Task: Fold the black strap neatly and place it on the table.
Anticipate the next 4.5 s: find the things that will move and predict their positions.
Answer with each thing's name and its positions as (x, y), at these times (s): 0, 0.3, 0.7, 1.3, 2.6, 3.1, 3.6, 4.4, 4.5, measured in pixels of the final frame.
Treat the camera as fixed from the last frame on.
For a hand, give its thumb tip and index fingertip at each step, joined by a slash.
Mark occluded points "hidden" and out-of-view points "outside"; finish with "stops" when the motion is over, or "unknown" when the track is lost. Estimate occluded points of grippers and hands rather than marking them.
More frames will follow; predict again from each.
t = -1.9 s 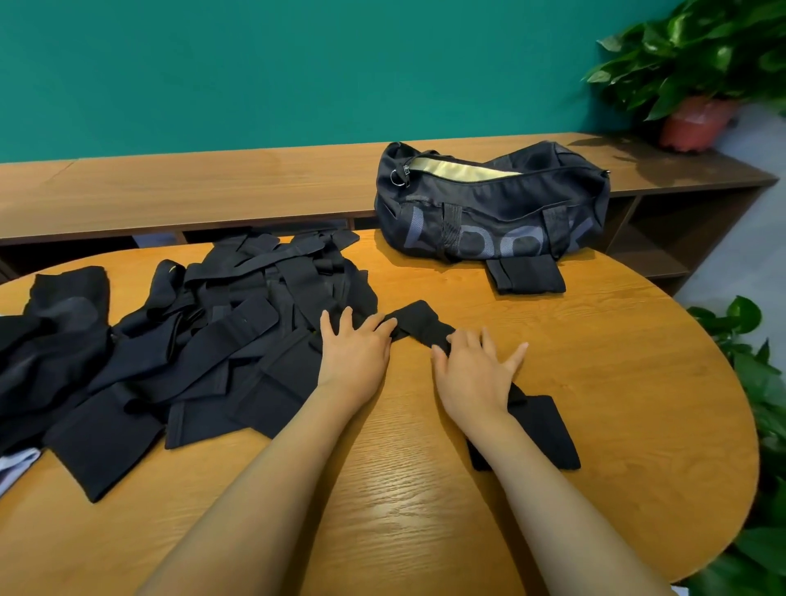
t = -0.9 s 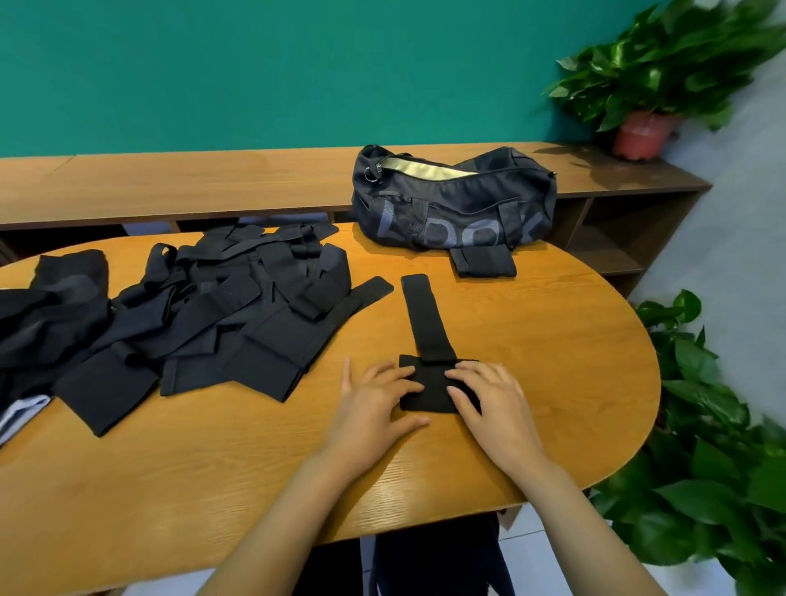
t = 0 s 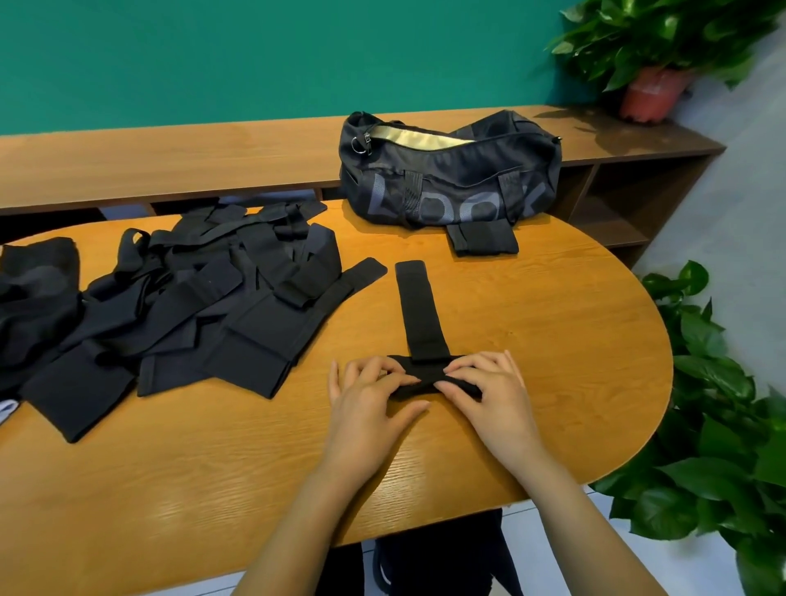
left hand: (430, 394)/(421, 370) (406, 374)/(407, 377) (415, 387)/(411, 379) (406, 380)/(406, 375) (422, 392)/(414, 381) (419, 386)/(416, 374) (408, 383)/(410, 377) (419, 388)/(412, 368) (416, 385)/(410, 372)
right hand: (439, 379)/(438, 370) (433, 392)/(432, 369) (436, 385)/(438, 377) (443, 379)/(447, 364) (424, 405)/(422, 383) (427, 399)/(423, 377) (423, 407)/(420, 378) (420, 383)/(421, 379) (419, 383)/(422, 379)

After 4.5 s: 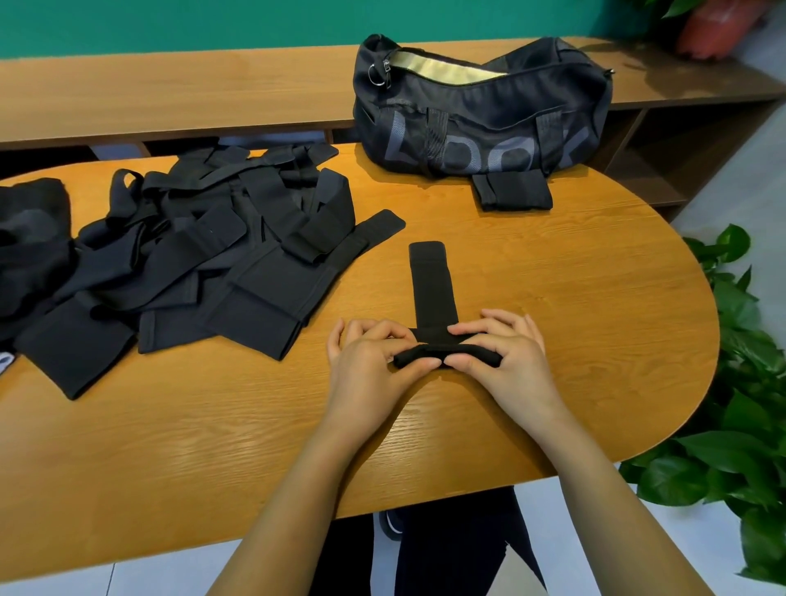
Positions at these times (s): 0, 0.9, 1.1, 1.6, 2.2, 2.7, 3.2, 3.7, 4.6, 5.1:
left hand: (441, 352)/(431, 337) (431, 349)/(420, 330) (425, 345)/(418, 329) (414, 336)/(378, 278) (444, 366)/(435, 331) (445, 359)/(432, 338) (434, 346)/(428, 339) (436, 350)/(428, 341) (425, 345)/(421, 331) (412, 334)/(384, 296)
right hand: (444, 350)/(445, 345) (455, 340)/(462, 321) (453, 345)/(467, 310) (448, 351)/(489, 285) (464, 333)/(442, 314) (451, 352)/(443, 343) (444, 358)/(440, 333) (449, 353)/(444, 340) (450, 354)/(453, 326) (461, 337)/(492, 287)

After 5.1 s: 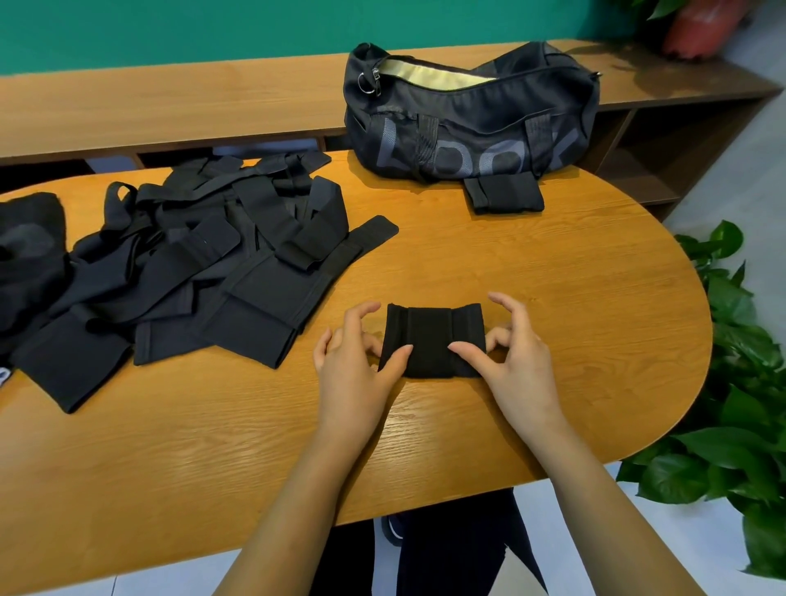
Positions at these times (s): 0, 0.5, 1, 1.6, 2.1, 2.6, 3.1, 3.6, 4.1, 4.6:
black wrist wrap strap: (434, 342) (433, 344) (428, 290) (512, 176) (506, 188) stops
black wrist wrap strap: (275, 290) (275, 290) (275, 290) (275, 290) (275, 290) (275, 290) (404, 298) (385, 306) (436, 312) (428, 341)
left hand: (406, 339)/(377, 302) (431, 372)/(421, 335) (415, 310)/(414, 299) (351, 279)/(334, 264) (295, 284)/(285, 258) (244, 312)/(240, 286) (258, 320)/(242, 293) (335, 259)/(339, 247) (333, 262)/(337, 233) (406, 331)/(407, 288)
right hand: (454, 341)/(484, 290) (453, 337)/(480, 302) (411, 359)/(410, 336) (490, 215)/(501, 187) (385, 264)/(383, 245) (282, 330)/(287, 291) (443, 318)/(429, 302) (367, 266)/(368, 234) (422, 273)/(433, 244) (435, 355)/(436, 305)

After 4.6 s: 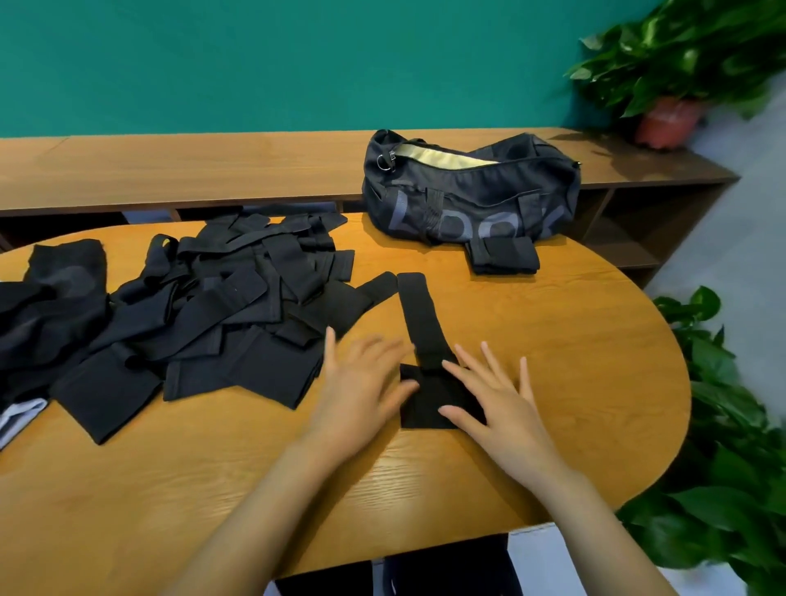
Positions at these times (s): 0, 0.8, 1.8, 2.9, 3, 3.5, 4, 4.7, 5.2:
black wrist wrap strap: (434, 387) (438, 391) (438, 404) (435, 394) (434, 394) (433, 392) (435, 401) stops
left hand: (416, 377)/(416, 338) (434, 420)/(426, 402) (434, 412)/(423, 402) (421, 409)/(416, 384) (438, 424)/(426, 392) (431, 413)/(426, 402) (421, 408)/(424, 389) (417, 408)/(417, 388) (413, 409)/(400, 374)
right hand: (441, 400)/(441, 354) (447, 412)/(440, 407) (448, 411)/(445, 405) (452, 407)/(458, 368) (451, 408)/(441, 386) (447, 419)/(438, 400) (448, 416)/(444, 400) (459, 408)/(456, 390) (451, 408)/(470, 370)

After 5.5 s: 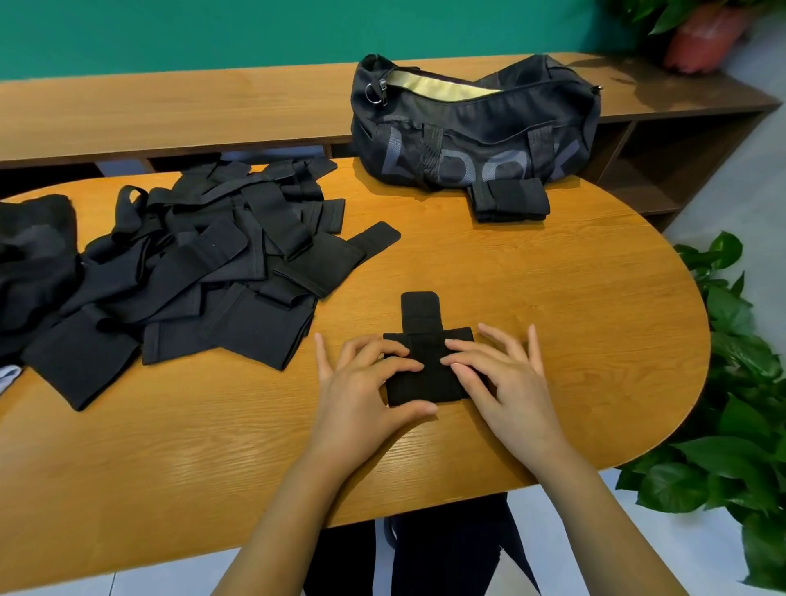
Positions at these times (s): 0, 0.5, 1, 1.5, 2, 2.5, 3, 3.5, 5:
black wrist wrap strap: (430, 361) (429, 354) (432, 362) (431, 365) (432, 364) (436, 358) (429, 343) (430, 338) (512, 188)
left hand: (441, 399)/(425, 361) (427, 375)/(425, 359) (425, 382)/(425, 363) (422, 384)/(427, 362) (416, 374)/(421, 352) (411, 370)/(413, 346) (405, 363)/(374, 316) (425, 366)/(412, 348) (362, 295)/(347, 291)
right hand: (456, 361)/(440, 356) (439, 385)/(435, 365) (445, 377)/(439, 361) (450, 375)/(438, 354) (451, 377)/(445, 342) (460, 364)/(459, 335) (464, 354)/(482, 316) (475, 344)/(479, 345) (474, 228)/(483, 212)

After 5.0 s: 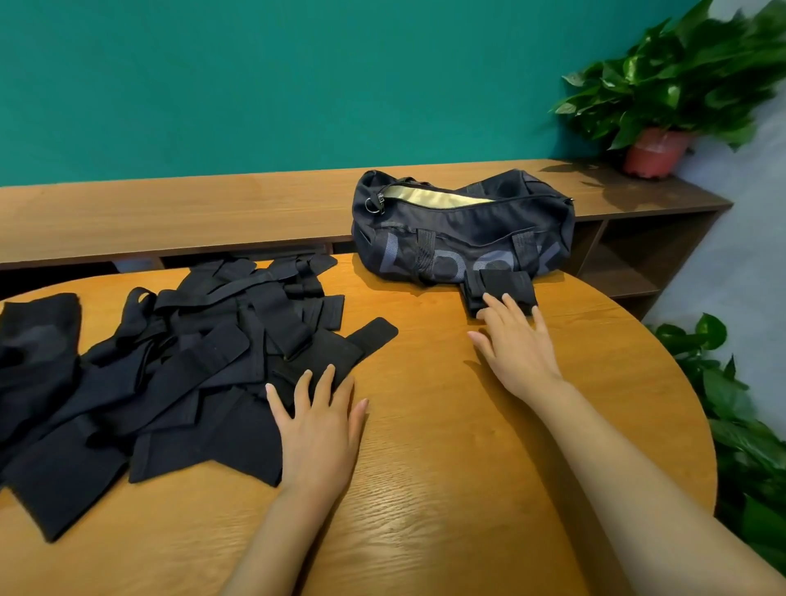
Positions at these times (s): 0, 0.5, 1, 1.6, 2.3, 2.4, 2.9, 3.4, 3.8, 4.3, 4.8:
black wrist wrap strap: (322, 358) (322, 358) (360, 352) (341, 364) (357, 359) (378, 364) (397, 384) (407, 406) (416, 417) (486, 413) (441, 430)
left hand: (360, 399)/(345, 391) (280, 421)/(270, 402) (277, 427)/(270, 404) (264, 323)/(259, 311) (274, 307)/(260, 293) (275, 305)/(261, 294) (355, 369)/(367, 361) (352, 381)/(355, 352) (347, 385)/(341, 355) (345, 387)/(321, 355) (355, 387)/(345, 349)
right hand: (468, 329)/(476, 311) (318, 413)/(317, 381) (349, 402)/(356, 374) (311, 322)/(315, 322) (336, 302)/(323, 298) (370, 305)/(356, 297) (401, 333)/(399, 303) (412, 390)/(430, 379) (420, 401)/(421, 365) (414, 391)/(436, 360) (436, 391)/(449, 350)

